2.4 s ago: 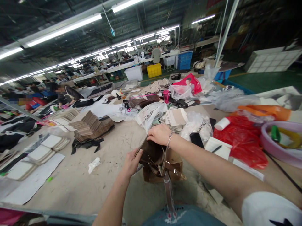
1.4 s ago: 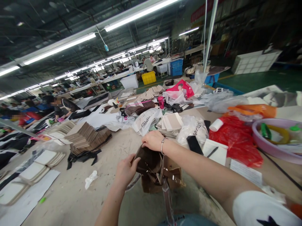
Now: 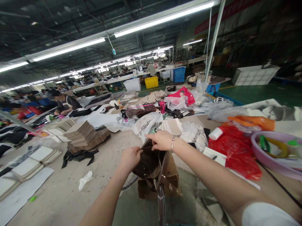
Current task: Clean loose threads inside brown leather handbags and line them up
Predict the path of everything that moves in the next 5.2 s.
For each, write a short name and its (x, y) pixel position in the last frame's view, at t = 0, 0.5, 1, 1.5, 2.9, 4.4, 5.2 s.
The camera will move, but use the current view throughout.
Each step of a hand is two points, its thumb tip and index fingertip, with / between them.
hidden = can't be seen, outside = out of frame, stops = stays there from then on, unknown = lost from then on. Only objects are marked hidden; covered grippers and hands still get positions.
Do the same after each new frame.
left hand: (141, 151)/(141, 154) (141, 151)/(141, 153) (142, 151)/(141, 153) (141, 151)/(141, 153) (147, 144)/(148, 143) (146, 142)/(146, 144) (148, 142)/(148, 146)
right hand: (152, 150)/(145, 137) (150, 140)/(150, 138) (151, 140)/(151, 137) (149, 139)/(150, 137) (149, 139)/(151, 137) (153, 140)/(155, 140) (153, 135)/(150, 130)

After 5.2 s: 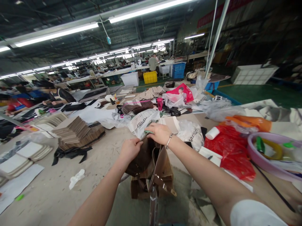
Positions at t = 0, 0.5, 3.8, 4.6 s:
brown leather handbag: (151, 171) (151, 171) (148, 180) (156, 178)
left hand: (141, 142)/(142, 146) (141, 143)/(142, 140) (134, 151)/(132, 157) (155, 149)/(152, 144)
right hand: (148, 135)/(145, 130) (147, 135)/(147, 135) (172, 146)/(169, 138) (171, 150)/(168, 145)

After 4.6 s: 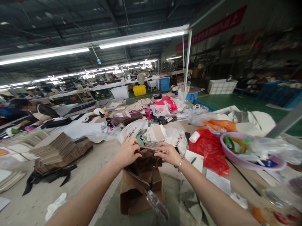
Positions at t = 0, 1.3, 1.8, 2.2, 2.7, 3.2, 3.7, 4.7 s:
left hand: (141, 155)/(139, 151) (138, 151)/(137, 153) (139, 151)/(136, 152) (139, 150)/(137, 152) (140, 147)/(138, 149) (139, 146)/(138, 148) (139, 147)/(138, 148) (133, 148)/(132, 150)
right hand: (155, 154)/(153, 150) (149, 154)/(148, 149) (149, 150)/(148, 151) (149, 149)/(149, 151) (149, 147)/(149, 148) (145, 147)/(145, 146) (142, 149)/(143, 143) (142, 148)/(144, 150)

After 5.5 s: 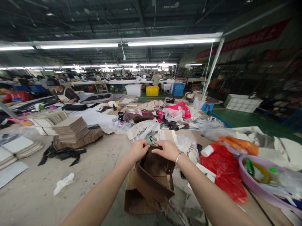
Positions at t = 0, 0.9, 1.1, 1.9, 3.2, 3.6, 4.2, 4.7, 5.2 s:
left hand: (148, 146)/(147, 148) (144, 154)/(148, 148) (147, 153)/(148, 151) (149, 148)/(148, 149) (143, 153)/(142, 151) (142, 152)/(142, 154) stops
right hand: (152, 151)/(153, 147) (154, 150)/(156, 151) (155, 151)/(156, 152) (154, 150)/(156, 153) (152, 148)/(153, 150) (152, 148)/(153, 150) (148, 149)/(147, 146) (148, 146)/(150, 148) (147, 146)/(148, 147)

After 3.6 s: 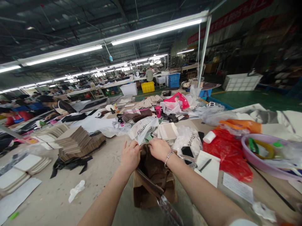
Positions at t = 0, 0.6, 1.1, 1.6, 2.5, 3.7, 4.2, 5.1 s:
right hand: (150, 144)/(151, 146) (146, 146)/(146, 143) (145, 144)/(148, 145) (145, 143)/(147, 144) (143, 145)/(143, 144) (145, 144)/(147, 146) (145, 143)/(148, 145) (141, 146)/(141, 144)

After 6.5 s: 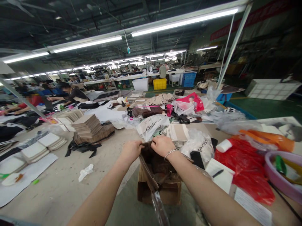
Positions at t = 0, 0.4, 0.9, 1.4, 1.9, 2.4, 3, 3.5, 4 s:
right hand: (153, 142)/(154, 144) (153, 142)/(153, 144) (148, 145)/(150, 142) (148, 143)/(151, 145) (153, 139)/(152, 134) (167, 148)/(164, 144) (167, 147)/(164, 147) (161, 144)/(158, 137) (156, 141)/(157, 143)

